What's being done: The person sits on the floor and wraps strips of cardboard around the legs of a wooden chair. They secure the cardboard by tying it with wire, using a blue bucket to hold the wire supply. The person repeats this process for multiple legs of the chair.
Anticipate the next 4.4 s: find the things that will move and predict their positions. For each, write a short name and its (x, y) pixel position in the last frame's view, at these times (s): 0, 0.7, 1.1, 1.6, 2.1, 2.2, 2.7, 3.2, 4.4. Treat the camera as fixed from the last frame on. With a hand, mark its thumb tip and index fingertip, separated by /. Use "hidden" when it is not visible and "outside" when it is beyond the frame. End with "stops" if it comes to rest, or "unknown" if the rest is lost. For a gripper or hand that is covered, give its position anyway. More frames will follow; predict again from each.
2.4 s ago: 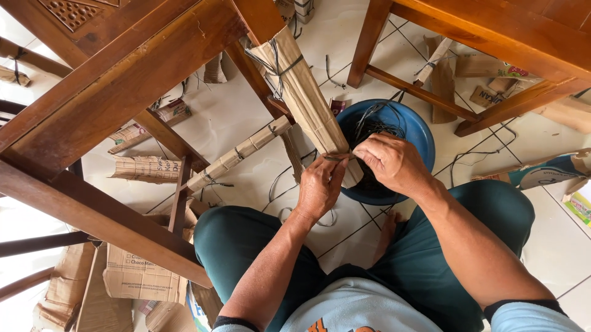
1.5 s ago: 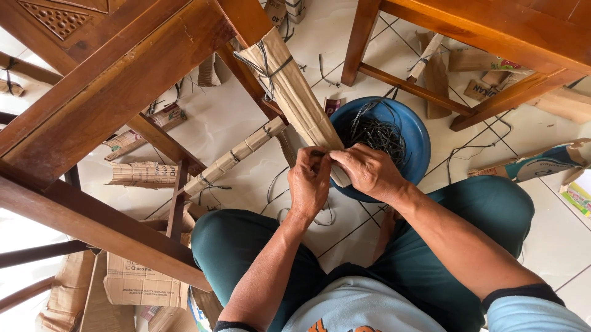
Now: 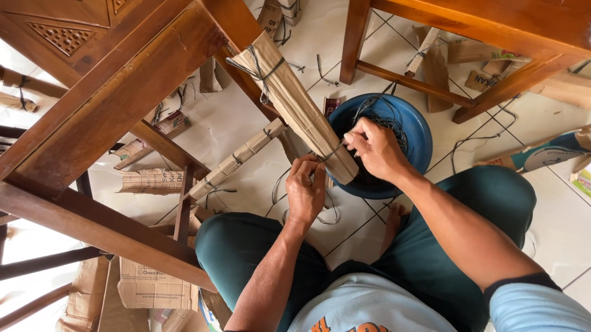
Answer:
black tie string: (329, 155) (326, 158) (330, 155) (323, 168) (328, 159) (329, 160) (317, 155) (322, 155) (322, 159)
left hand: (321, 164)/(321, 171) (314, 163)/(319, 172) (323, 160)/(324, 167) (331, 165)/(333, 160) (332, 165)/(336, 163) (331, 164)/(334, 161) (326, 161)/(312, 150) (332, 171)/(315, 155) (329, 164)/(326, 165)
right hand: (350, 138)/(352, 145) (351, 138)/(350, 150) (350, 123)/(349, 134) (326, 173)/(334, 176) (338, 157)/(334, 155) (338, 157)/(337, 158) (330, 166)/(323, 160) (332, 159)/(329, 158) (333, 159)/(331, 160)

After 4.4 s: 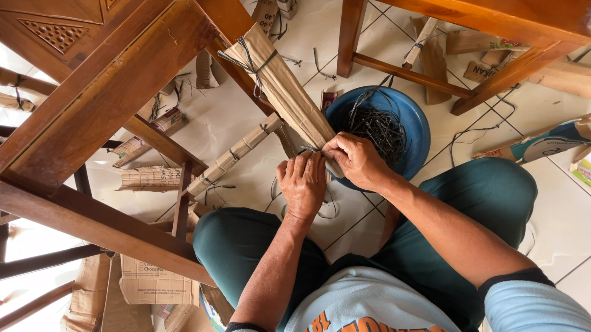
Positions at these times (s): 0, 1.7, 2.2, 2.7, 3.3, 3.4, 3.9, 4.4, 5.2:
black tie string: (316, 150) (331, 143) stops
black tie string: hidden hidden (390, 139) (376, 136) (394, 113) (395, 112) (408, 99) (368, 90) (349, 123)
right hand: (326, 150)/(325, 152) (390, 143)/(384, 141) (391, 137)/(389, 138) (380, 137)/(381, 144) (394, 104)/(390, 114) (396, 109)/(392, 114) (407, 88)/(403, 74) (376, 92)/(373, 90) (359, 122)/(353, 114)

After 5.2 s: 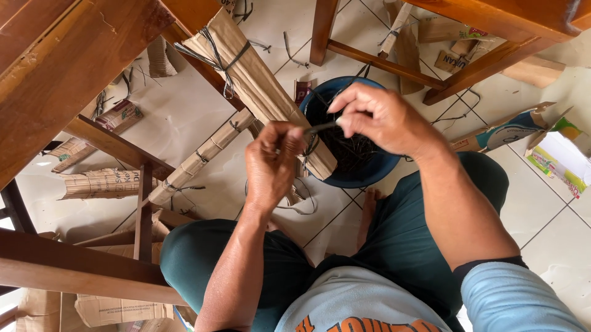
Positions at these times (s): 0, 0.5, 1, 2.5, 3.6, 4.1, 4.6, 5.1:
black tie string: (331, 125) (363, 95) (348, 86) (295, 101) (276, 115) (283, 114) stops
left hand: (301, 130)/(304, 132) (281, 124)/(282, 133) (288, 133)/(287, 145) (242, 104)/(252, 109) (253, 128)/(267, 123) (264, 114)/(268, 121) (274, 115)/(274, 122) (231, 121)/(245, 130)
right hand: (341, 124)/(334, 114) (431, 64)/(416, 73) (415, 42)/(402, 50) (310, 107)/(291, 108) (272, 167)/(267, 160) (289, 85)/(285, 94) (271, 91)/(268, 98) (313, 70)/(314, 77)

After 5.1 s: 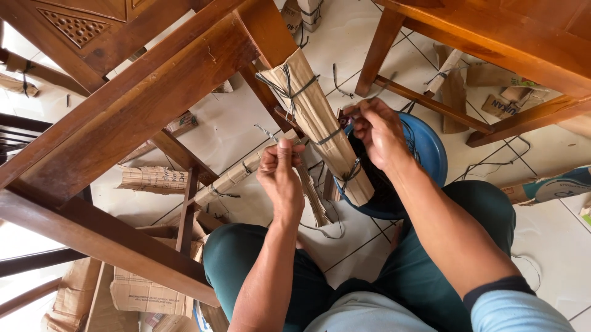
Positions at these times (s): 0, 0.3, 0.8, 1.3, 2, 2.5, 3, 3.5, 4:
left hand: (282, 140)/(293, 149) (316, 139)/(319, 146) (335, 149)/(336, 123) (339, 150)/(336, 144) (322, 141)/(314, 132) (317, 144)/(313, 132) (317, 160)/(314, 144) (331, 156)/(330, 148) (308, 146)/(311, 152)
right hand: (362, 103)/(361, 109) (342, 141)/(339, 144) (333, 146)/(335, 149) (329, 137)/(326, 136) (341, 144)/(338, 140) (335, 146)/(332, 142) (335, 153)/(335, 153) (334, 145)/(337, 146) (334, 148)/(336, 155)

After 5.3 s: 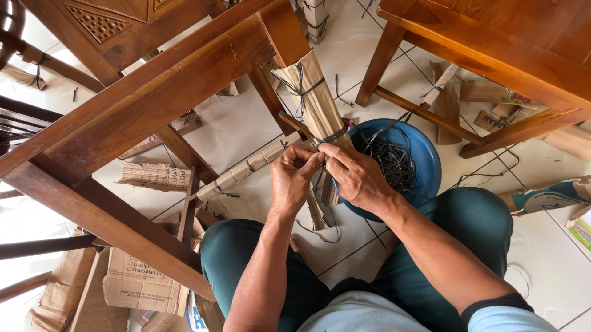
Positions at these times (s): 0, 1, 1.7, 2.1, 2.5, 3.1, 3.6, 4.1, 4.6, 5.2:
left hand: (324, 153)/(316, 160) (313, 146)/(300, 148) (313, 147)/(301, 150) (313, 145)/(300, 149) (313, 146)/(299, 149) (316, 148)/(298, 145) (317, 151)/(306, 132) (313, 149)/(283, 135) (314, 146)/(317, 148) (306, 151)/(311, 152)
right hand: (322, 163)/(331, 170) (334, 153)/(333, 147) (331, 149)/(324, 145) (330, 149)/(324, 145) (329, 147)/(326, 144) (328, 147)/(325, 143) (326, 149)/(326, 146) (327, 148)/(329, 145) stops

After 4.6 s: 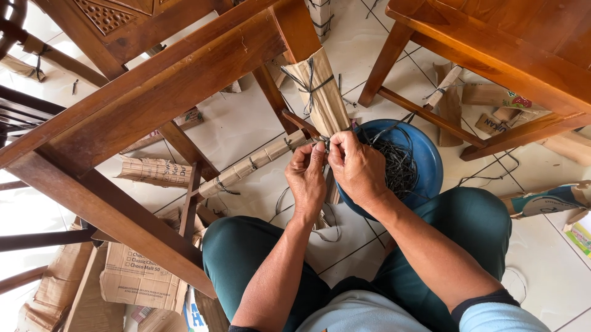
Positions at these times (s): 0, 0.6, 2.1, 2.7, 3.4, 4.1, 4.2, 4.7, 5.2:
left hand: (320, 144)/(322, 145) (312, 148)/(317, 149) (325, 145)/(326, 145) (313, 145)/(319, 141) (324, 158)/(326, 159) (324, 165)/(327, 165) (325, 166)/(328, 166) (332, 167)/(334, 169) (327, 158)/(328, 162)
right hand: (333, 147)/(336, 144) (335, 146)/(338, 144) (339, 148)/(340, 141) (332, 144)/(334, 145) (336, 146)/(340, 145) (346, 151)/(348, 152) (345, 150)/(348, 150) (345, 148)/(349, 149) (341, 147)/(343, 148)

